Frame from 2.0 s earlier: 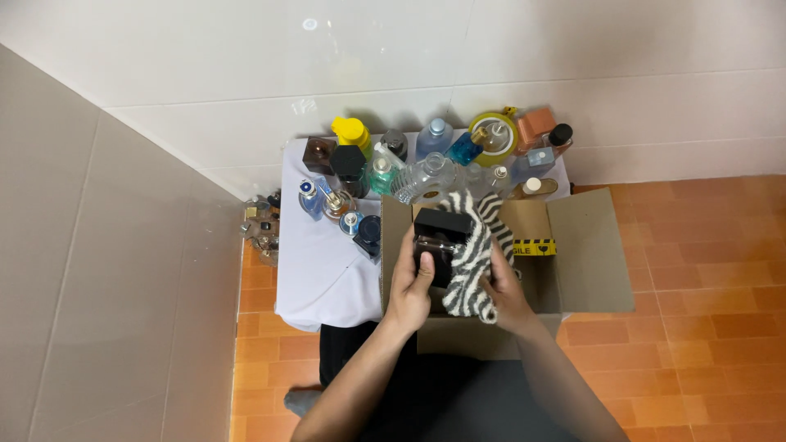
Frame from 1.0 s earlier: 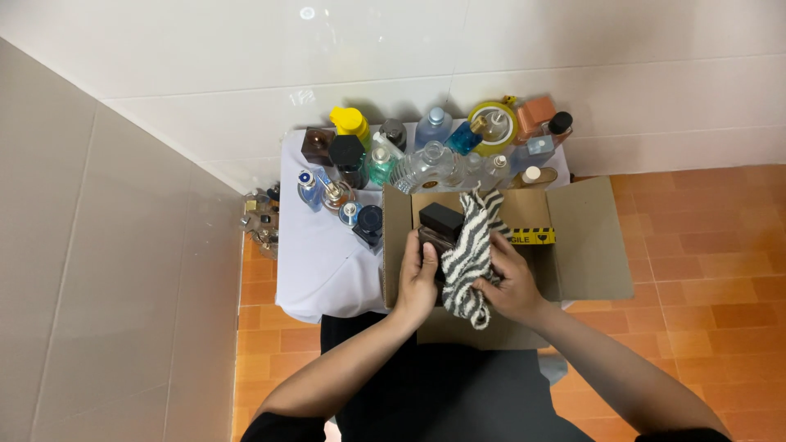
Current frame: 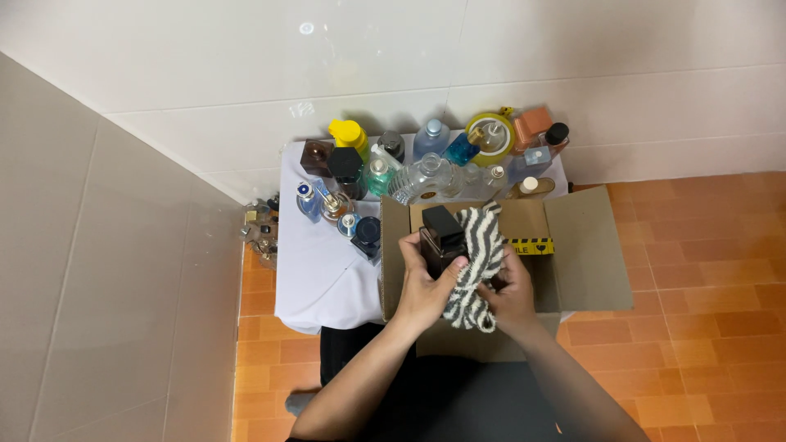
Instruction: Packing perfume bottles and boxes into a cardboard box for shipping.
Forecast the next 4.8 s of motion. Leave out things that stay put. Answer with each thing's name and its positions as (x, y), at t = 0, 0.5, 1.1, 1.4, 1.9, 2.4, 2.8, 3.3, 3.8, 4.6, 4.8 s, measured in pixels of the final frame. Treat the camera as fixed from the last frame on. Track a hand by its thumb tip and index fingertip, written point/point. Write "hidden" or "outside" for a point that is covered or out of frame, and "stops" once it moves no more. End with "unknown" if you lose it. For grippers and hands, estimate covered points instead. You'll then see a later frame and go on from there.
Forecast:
dark perfume bottle with black rectangular cap: (441, 241) (445, 241) (447, 238) (449, 238) (458, 234) (459, 241) (467, 242) (454, 246) (446, 245) stops
zebra-striped cloth: (476, 264) (480, 261) (479, 269) (480, 268) (482, 267) (482, 270) (490, 274) (485, 272) (483, 274) (480, 271) (485, 277)
left hand: (468, 260)/(436, 238) (466, 258)/(442, 232) (462, 256)/(429, 234) (463, 255)/(431, 230) (451, 247)/(454, 220) (442, 246)/(460, 231) (449, 252)/(464, 239) (452, 259)/(431, 262) (448, 256)/(434, 265) (440, 254)/(438, 248) (441, 254)/(440, 250)
right hand: (469, 281)/(481, 261) (473, 279)/(471, 261) (469, 295)/(475, 273) (470, 293)/(473, 273) (471, 286)/(477, 265) (469, 297)/(483, 262) (487, 285)/(494, 259) (469, 281)/(478, 274) (464, 284)/(472, 273) (468, 290)/(472, 267) (478, 294)/(480, 269)

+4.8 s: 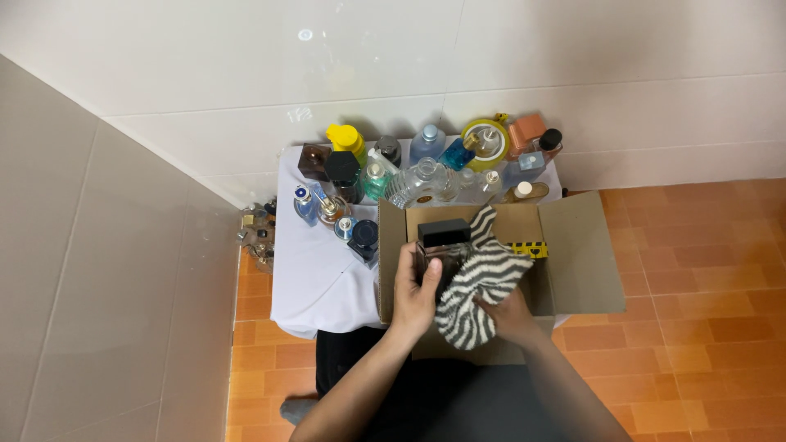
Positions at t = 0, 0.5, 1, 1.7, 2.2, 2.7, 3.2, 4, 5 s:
left hand: (436, 257)/(435, 253) (433, 266)/(422, 261) (430, 272)/(426, 267) (435, 271)/(435, 264) (434, 273)/(429, 272) (440, 263)/(421, 233) (441, 264)/(429, 238) (449, 267)/(419, 273) (453, 262)/(446, 239)
right hand: (474, 298)/(476, 274) (478, 297)/(490, 271) (484, 293)/(485, 274) (469, 294)/(481, 268) (475, 287)/(485, 259) (482, 281)/(482, 267) (480, 287)/(474, 272) (478, 288)/(476, 268) (480, 287)/(482, 270)

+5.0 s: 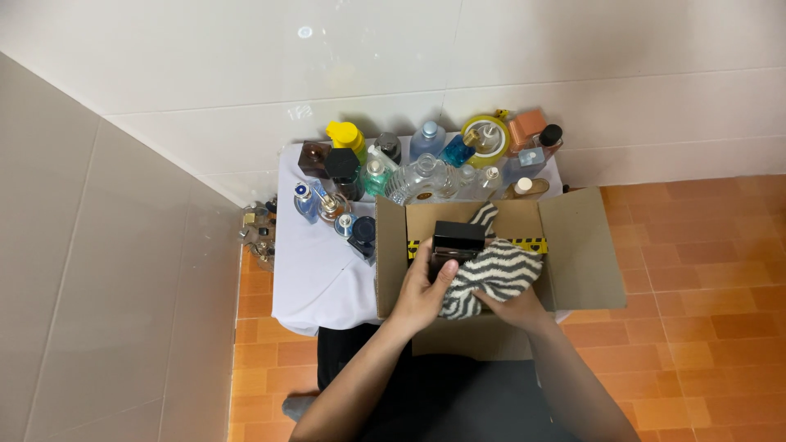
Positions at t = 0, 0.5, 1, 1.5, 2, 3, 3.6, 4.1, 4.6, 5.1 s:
dark perfume bottle with black rectangular cap: (454, 250) (448, 246) (457, 247) (455, 249) (457, 249) (442, 248) (439, 254) (438, 257) (439, 263) (438, 267)
left hand: (452, 259)/(446, 236) (445, 254)/(437, 230) (453, 256)/(421, 268) (452, 261)/(411, 279) (452, 260)/(420, 250) (424, 253)/(435, 231) (451, 274)/(433, 242) (444, 270)/(439, 248) (442, 271)/(440, 250) (436, 271)/(437, 249)

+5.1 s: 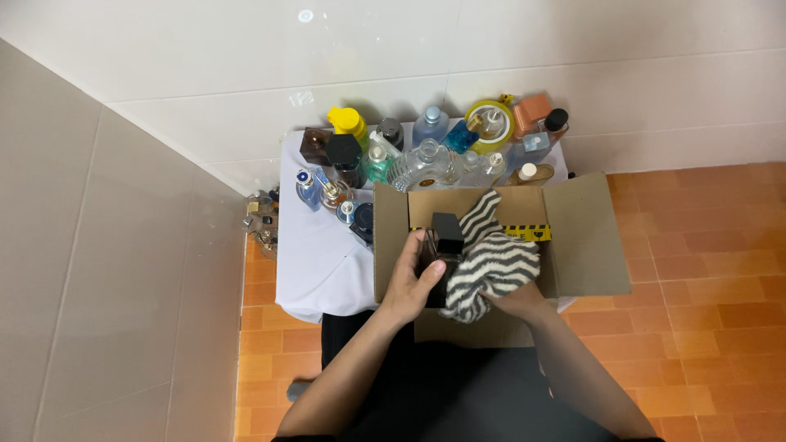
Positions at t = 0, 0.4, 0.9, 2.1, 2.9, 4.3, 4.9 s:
dark perfume bottle with black rectangular cap: (442, 255) (445, 250) (445, 250) (438, 280) (455, 271) (463, 258) (462, 263)
zebra-striped cloth: (490, 264) (490, 264) (484, 269) (550, 176) (529, 203) (511, 216) (511, 216)
left hand: (440, 259)/(441, 237) (443, 263)/(445, 241) (442, 259)/(445, 240) (426, 260)/(437, 244) (447, 252)/(418, 218) (473, 244)/(438, 219) (479, 253)/(446, 238)
right hand: (488, 276)/(495, 255) (500, 256)/(511, 240) (523, 246)/(536, 234) (573, 165)/(598, 170) (527, 251)/(544, 240) (489, 257)/(485, 245) (477, 288)/(479, 263)

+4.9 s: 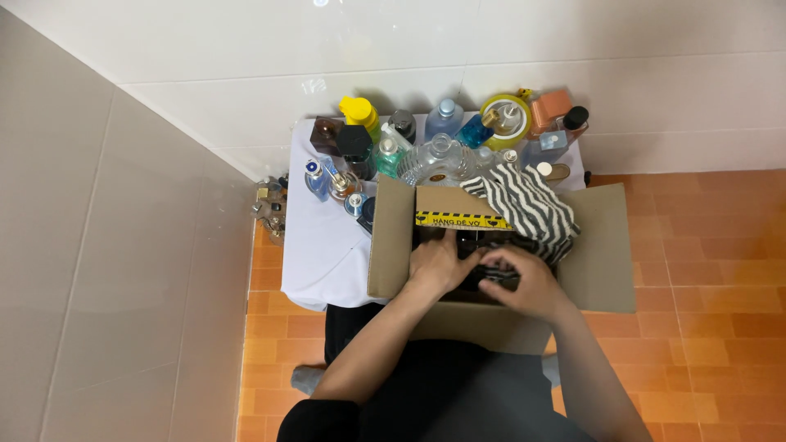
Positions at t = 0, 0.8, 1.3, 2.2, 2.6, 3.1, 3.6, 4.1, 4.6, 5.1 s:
dark perfume bottle with black rectangular cap: (467, 260) hidden hidden hidden hidden hidden hidden (431, 270) stops
zebra-striped cloth: (526, 214) (526, 214) (526, 214) (526, 214) (526, 214) (526, 214) (526, 214) (516, 214) (530, 247) (551, 267)
left hand: (484, 251)/(452, 233) (465, 259)/(443, 227) (445, 251)/(451, 238) (458, 257)/(450, 230) (448, 247)/(446, 235) (446, 243)/(448, 232) (482, 265)/(474, 236) (399, 262)/(418, 260) (428, 244)/(440, 245) (511, 166)/(526, 150)
right hand: (481, 286)/(485, 261) (471, 306)/(470, 292) (465, 300)/(463, 289) (463, 296)/(465, 281) (462, 296)/(465, 279) (465, 298)/(467, 280) (470, 290)/(477, 275) (518, 245)/(552, 211) (589, 250)/(585, 244) (605, 285)/(582, 251)

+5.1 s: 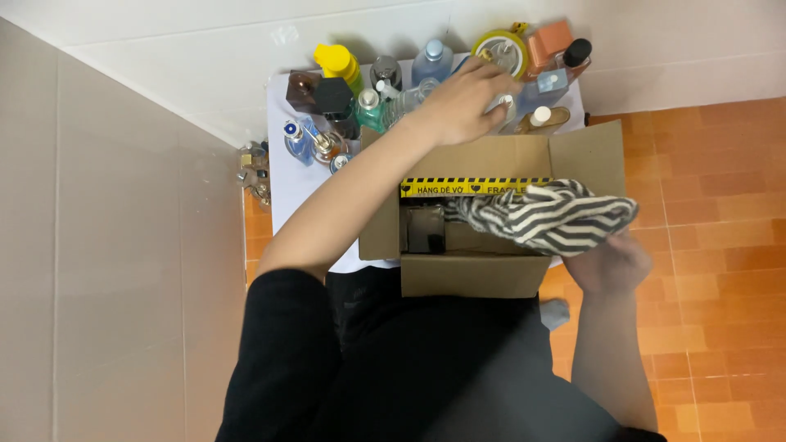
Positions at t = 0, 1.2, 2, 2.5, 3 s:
zebra-striped cloth: (548, 217) (515, 219) (528, 206) (467, 252) (460, 223)
frosted blue-grey perfume bottle: (544, 90) (547, 81) (556, 146) (508, 220) (485, 230)
left hand: (503, 110)/(518, 90) (540, 99)/(533, 79) (558, 137)/(558, 110) (513, 209)/(503, 190) unknown
right hand: (605, 233)/(581, 198) (552, 218)/(533, 218) (582, 200)/(557, 168) (491, 261)/(507, 218) (466, 238)/(477, 223)

